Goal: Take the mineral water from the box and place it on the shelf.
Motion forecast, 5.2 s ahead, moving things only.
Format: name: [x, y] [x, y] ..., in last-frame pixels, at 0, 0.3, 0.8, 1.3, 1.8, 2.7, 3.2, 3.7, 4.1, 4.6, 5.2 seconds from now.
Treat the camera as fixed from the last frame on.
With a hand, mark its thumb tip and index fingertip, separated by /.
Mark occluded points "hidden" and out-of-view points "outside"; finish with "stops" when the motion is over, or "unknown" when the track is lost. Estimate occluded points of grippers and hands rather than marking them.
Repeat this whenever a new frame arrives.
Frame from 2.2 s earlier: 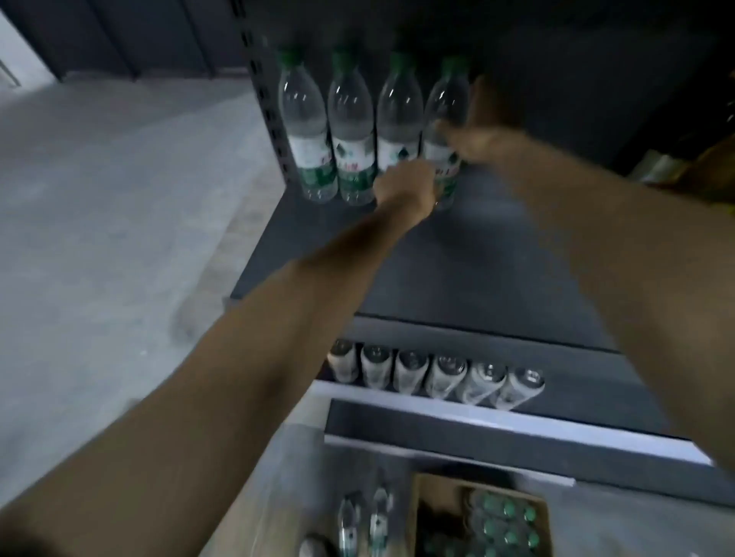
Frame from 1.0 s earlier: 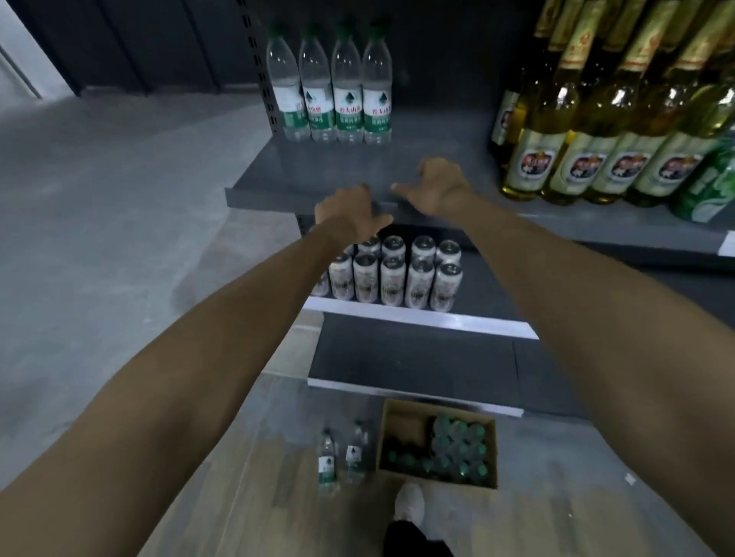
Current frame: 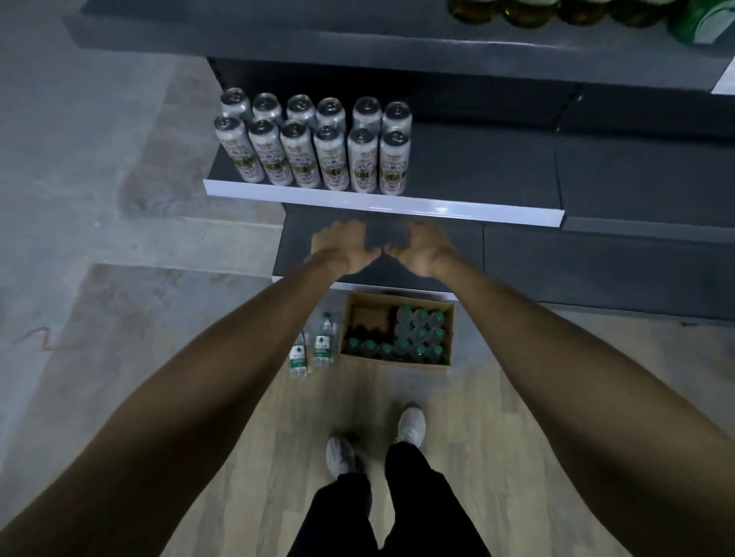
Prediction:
green-capped water bottle: [354, 343] [354, 343] [354, 343] [354, 343] [352, 344] [352, 295] [346, 223] [280, 79] outside outside outside
left hand: [380, 247]/[358, 240] [384, 322]/[375, 318] [377, 341]/[367, 338] [356, 345]/[349, 337] [347, 352]/[345, 342] [360, 313]/[351, 300] [354, 254]/[339, 244] [298, 124]/[281, 112] outside outside outside
right hand: [384, 243]/[405, 231] [401, 309]/[408, 305] [404, 335]/[414, 328] [373, 345]/[376, 337] [353, 343]/[349, 337] [343, 293]/[352, 274] [334, 230]/[344, 203] [260, 72]/[278, 28] outside outside outside

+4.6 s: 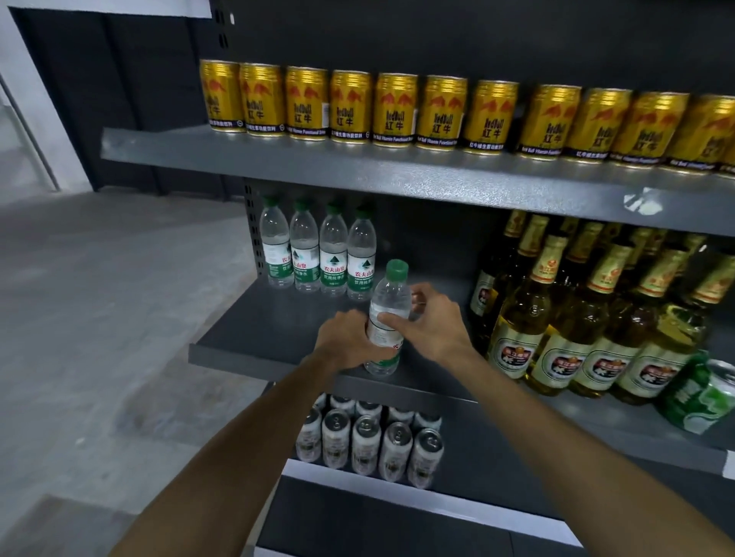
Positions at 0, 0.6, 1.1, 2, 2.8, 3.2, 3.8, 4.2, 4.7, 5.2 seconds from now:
green-capped water bottle: [388, 318] [392, 299] [389, 278] [390, 258] stops
left hand: [397, 350]/[377, 335] [404, 327]/[388, 316] [394, 305]/[380, 299] [391, 283]/[374, 278] [374, 308]/[365, 298] [371, 327]/[362, 313] [439, 378]/[425, 354] [482, 541]/[471, 523] outside outside
right hand: [379, 317]/[403, 296] [387, 296]/[406, 280] [380, 271]/[401, 263] [380, 250]/[404, 244] [389, 277]/[406, 279] [397, 313]/[403, 288] [463, 355]/[468, 325] [502, 529]/[490, 487] outside outside

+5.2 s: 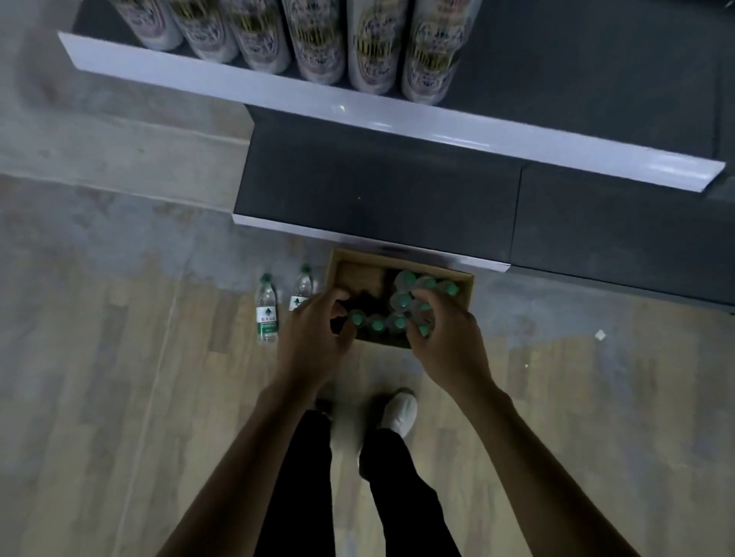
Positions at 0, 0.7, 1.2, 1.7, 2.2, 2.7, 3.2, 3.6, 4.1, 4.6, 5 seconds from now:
green-capped water bottle: [356, 317] [356, 317] [352, 316] [350, 300] [370, 240] hidden hidden hidden hidden hidden hidden
left hand: [350, 319]/[347, 300] [335, 312]/[332, 299] [331, 323]/[330, 308] [357, 312]/[350, 291] [382, 277]/[365, 233] outside unknown
right hand: [406, 321]/[412, 293] [355, 324]/[356, 308] [351, 324]/[351, 312] [341, 311]/[349, 293] [340, 260]/[387, 211] unknown

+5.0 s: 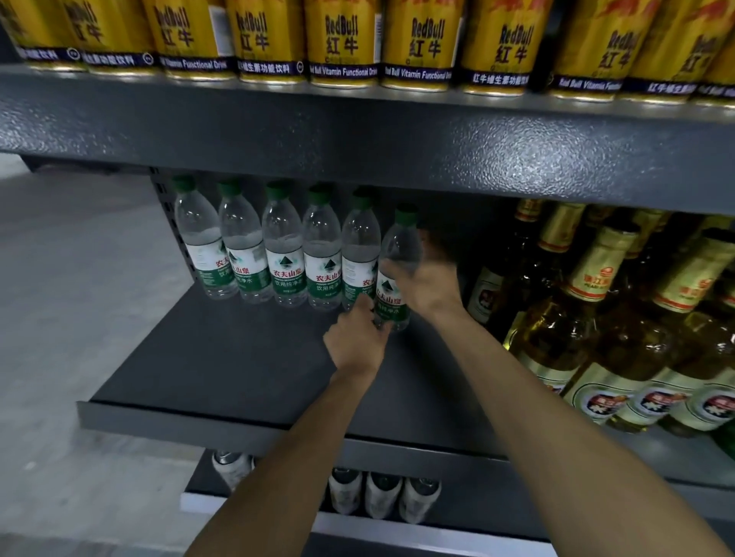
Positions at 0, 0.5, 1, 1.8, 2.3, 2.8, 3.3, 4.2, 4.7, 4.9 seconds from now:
green-capped water bottle: [397, 269] [398, 256] [396, 253] [402, 250] stops
left hand: [390, 319]/[372, 312] [395, 308]/[373, 301] [402, 311]/[376, 294] [363, 466]/[341, 428] outside outside outside outside outside outside
right hand: [379, 261]/[399, 250] [384, 249]/[413, 227] [387, 246]/[415, 222] [369, 423]/[408, 387] outside outside outside outside outside outside

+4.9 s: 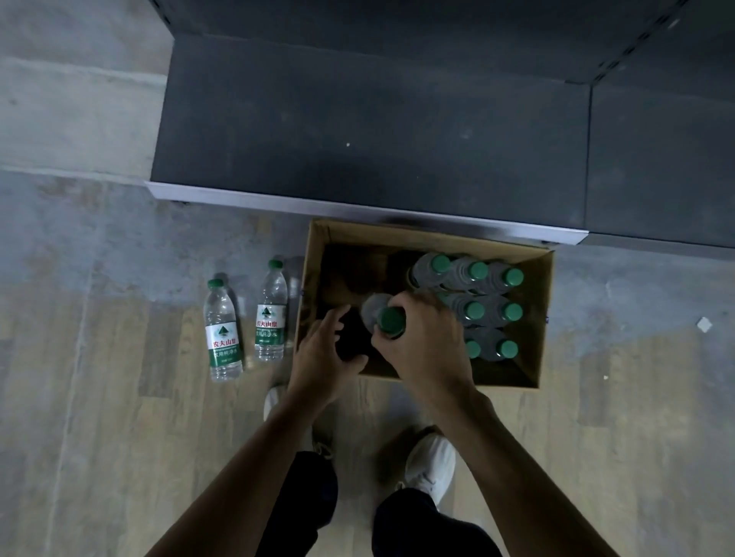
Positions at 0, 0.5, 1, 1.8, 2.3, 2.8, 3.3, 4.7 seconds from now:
green-capped water bottle: [384, 316] [355, 254] hidden hidden hidden hidden hidden hidden
left hand: [366, 357]/[345, 310] [364, 289]/[336, 252] unknown
right hand: [374, 328]/[390, 305] [272, 254]/[361, 180] unknown

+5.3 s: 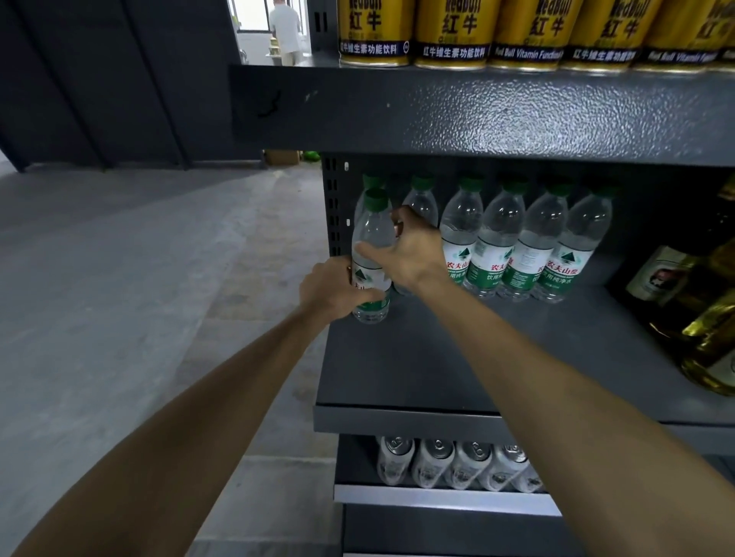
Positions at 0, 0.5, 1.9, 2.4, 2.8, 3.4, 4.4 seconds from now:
left hand: [382, 293]/[362, 278] [385, 295]/[362, 272] outside outside outside outside outside
right hand: [357, 241]/[389, 218] [354, 246]/[390, 225] outside outside outside outside outside

